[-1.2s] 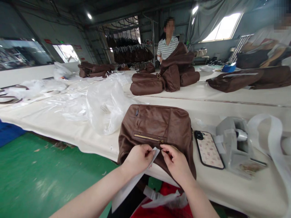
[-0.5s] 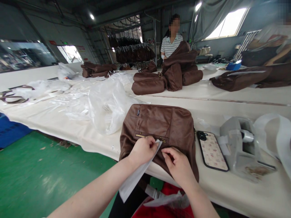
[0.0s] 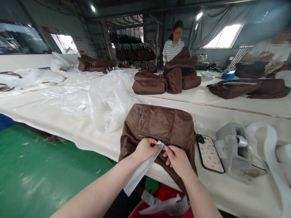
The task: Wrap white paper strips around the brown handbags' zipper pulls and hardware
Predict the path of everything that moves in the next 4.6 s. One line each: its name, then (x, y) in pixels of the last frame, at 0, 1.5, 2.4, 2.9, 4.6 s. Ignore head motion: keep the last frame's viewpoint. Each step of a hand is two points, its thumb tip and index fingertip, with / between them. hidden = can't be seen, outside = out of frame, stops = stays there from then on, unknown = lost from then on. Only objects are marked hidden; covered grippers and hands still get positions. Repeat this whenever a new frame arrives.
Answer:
long white paper strip: (142, 170) (141, 175) (138, 177) (138, 173) (138, 175)
left hand: (160, 145)/(161, 149) (160, 149)/(163, 155) (162, 149)/(162, 155) (160, 149)/(158, 152) (159, 149)/(160, 154)
right hand: (165, 148)/(162, 152) (163, 145)/(163, 151) (160, 145)/(161, 152) (248, 153)/(246, 148) (221, 180)/(223, 180)

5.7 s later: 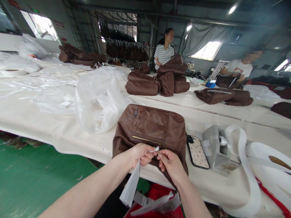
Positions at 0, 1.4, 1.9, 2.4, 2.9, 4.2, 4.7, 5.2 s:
brown leather handbag: (151, 133) (151, 133) (151, 133) (151, 133) (151, 133) (145, 154) (149, 153) (154, 147)
long white paper strip: (135, 179) (129, 168) (144, 196) (156, 182) (159, 182) hidden hidden (125, 192)
left hand: (158, 151)/(155, 156) (150, 163)/(157, 151) (157, 154)/(156, 159) (161, 158)/(166, 169) (110, 148)/(109, 147) (167, 168)/(172, 157) (114, 142)/(110, 136) (129, 129)/(126, 127)

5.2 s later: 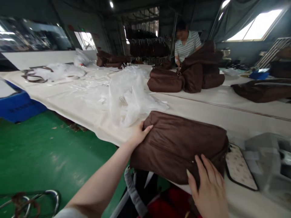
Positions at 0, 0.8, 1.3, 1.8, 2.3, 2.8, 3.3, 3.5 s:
brown leather handbag: (180, 148) (172, 145) (150, 148) outside (167, 64) (173, 75) (171, 81) (172, 85)
long white paper strip: (149, 179) (149, 179) (160, 184) hidden hidden hidden hidden hidden
left hand: (152, 127)/(150, 124) (143, 119)/(146, 124) unknown
right hand: (189, 175)/(198, 157) (192, 171)/(183, 154) (234, 185)/(232, 188) outside (189, 103)/(192, 104) (166, 90)/(167, 79) (169, 103)/(170, 100) (177, 104)/(178, 101)

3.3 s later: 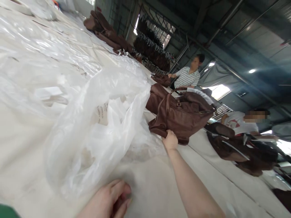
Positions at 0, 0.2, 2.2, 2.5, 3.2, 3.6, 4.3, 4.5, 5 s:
brown leather handbag: (182, 118) (186, 128) outside outside outside outside outside stops
right hand: (165, 137)/(166, 133) (178, 151)/(179, 146) outside outside outside outside outside outside outside

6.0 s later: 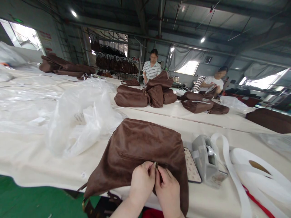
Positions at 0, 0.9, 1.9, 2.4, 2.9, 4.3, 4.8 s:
right hand: (159, 171)/(155, 168) (160, 173)/(154, 172) (158, 167)/(155, 170) (159, 166)/(155, 168) (158, 159)/(155, 165) (155, 164)/(155, 173) (212, 170)/(210, 167)

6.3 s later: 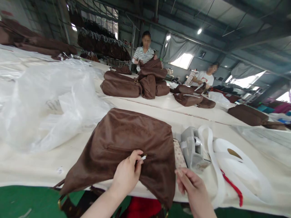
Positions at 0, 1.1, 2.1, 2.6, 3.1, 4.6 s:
short white paper strip: (143, 158) (143, 160) (147, 161) (143, 162) (142, 163) (149, 157)
piece of clear tape: (176, 168) (143, 162) hidden hidden hidden hidden
left hand: (138, 162)/(142, 155) (141, 162)/(144, 165) (146, 165)/(143, 166) (142, 166)/(147, 160) (140, 168)/(144, 163) (148, 151)/(146, 150)
right hand: (179, 172)/(176, 177) (143, 163)/(141, 169) (148, 160)/(149, 166) (145, 161)/(145, 168) (145, 160)/(144, 168) (156, 160)/(153, 162)

